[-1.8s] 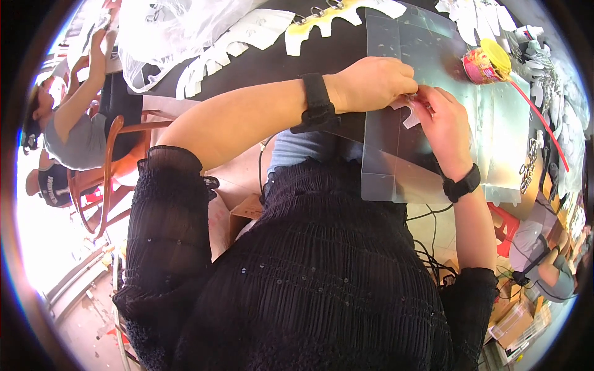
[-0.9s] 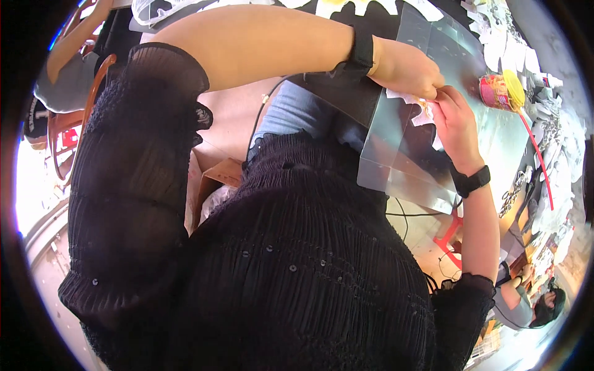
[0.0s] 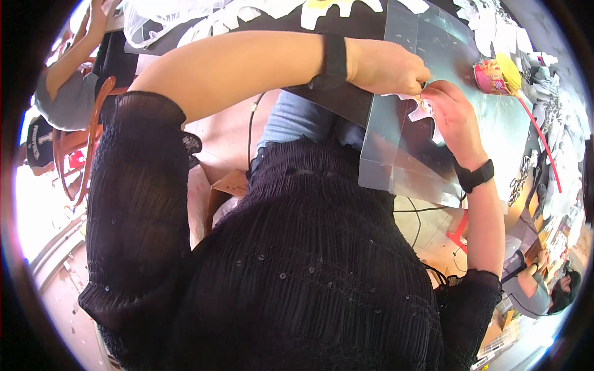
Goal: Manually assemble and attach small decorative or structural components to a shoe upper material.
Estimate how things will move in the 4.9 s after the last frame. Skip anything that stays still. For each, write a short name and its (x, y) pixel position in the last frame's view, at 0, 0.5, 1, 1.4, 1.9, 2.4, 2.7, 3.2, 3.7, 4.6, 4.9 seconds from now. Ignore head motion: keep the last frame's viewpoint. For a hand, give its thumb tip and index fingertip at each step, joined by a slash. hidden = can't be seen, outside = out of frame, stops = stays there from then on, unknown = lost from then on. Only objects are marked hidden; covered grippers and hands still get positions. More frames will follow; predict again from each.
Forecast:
white scalloped shoe upper piece with metal rings: (421, 105) (425, 104) (437, 104) (417, 85) (420, 70) (400, 80) (380, 78) (393, 86) (398, 92) (391, 94) (393, 86)
left hand: (402, 91)/(406, 87) (390, 101)/(418, 99) (402, 82)/(430, 54) (418, 86)/(415, 45) (417, 70)/(429, 55) (424, 96)/(420, 80) (426, 96)/(422, 89) (423, 91)/(417, 86) (421, 87)/(418, 83) (428, 95)/(431, 90) (428, 101)/(432, 89)
right hand: (435, 102)/(428, 95) (433, 84)/(428, 73) (452, 77)/(447, 69) (455, 76)/(448, 66) (449, 89)/(443, 82) (439, 95)/(436, 91) (435, 95)/(434, 92) (441, 102)/(440, 96) (447, 108)/(458, 96) (433, 103)/(437, 99) (440, 99)/(444, 96)

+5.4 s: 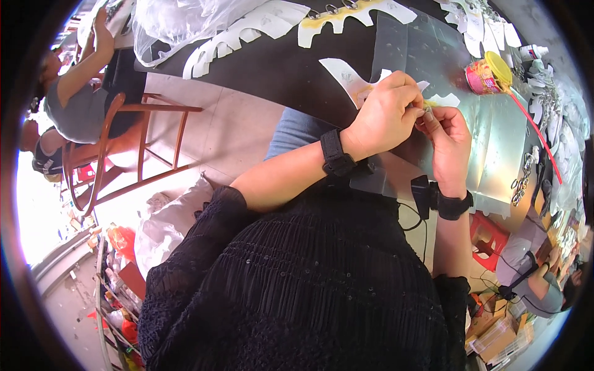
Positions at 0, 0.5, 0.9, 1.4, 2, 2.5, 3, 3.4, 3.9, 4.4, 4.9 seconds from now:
white scalloped shoe upper piece with metal rings: (385, 98) (379, 105) (372, 105) (380, 111) (384, 111) (389, 110) (388, 107) (387, 107) (386, 114) stops
left hand: (416, 110)/(415, 105) (412, 107)/(408, 105) (420, 110)/(421, 106) (410, 108)/(412, 93) (414, 109)/(417, 91) (416, 107)/(412, 83) (409, 110)/(415, 90) (409, 111)/(414, 91) (439, 106)/(435, 75) (429, 116)/(427, 96) (420, 119)/(426, 110)

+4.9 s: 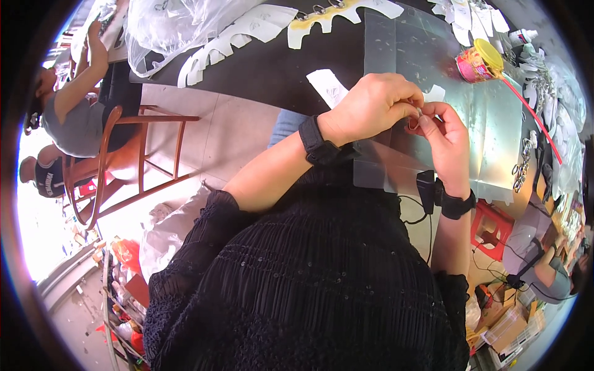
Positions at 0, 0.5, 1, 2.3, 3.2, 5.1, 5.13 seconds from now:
left hand: (414, 111)/(419, 101) (416, 109)/(419, 104) (409, 106)/(411, 103) (411, 111)/(406, 102) (402, 117)/(417, 113) (397, 110)/(408, 107) (396, 109)/(408, 107)
right hand: (424, 114)/(419, 111) (433, 110)/(429, 105) (429, 110)/(425, 107) (426, 110)/(431, 113) (425, 112)/(419, 101) (426, 115)/(418, 97) (427, 114)/(419, 96)

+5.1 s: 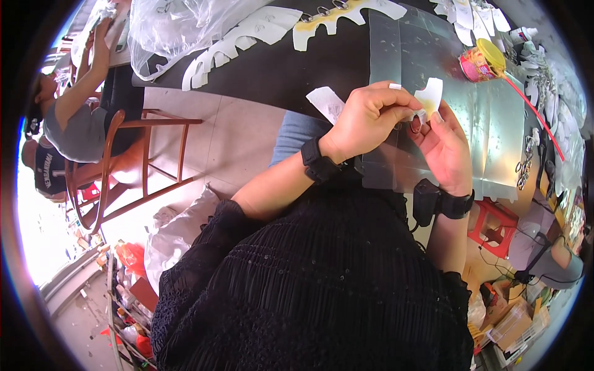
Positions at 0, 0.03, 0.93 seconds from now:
right hand: (432, 115)/(424, 97) (433, 114)/(425, 96) (409, 107)/(416, 85)

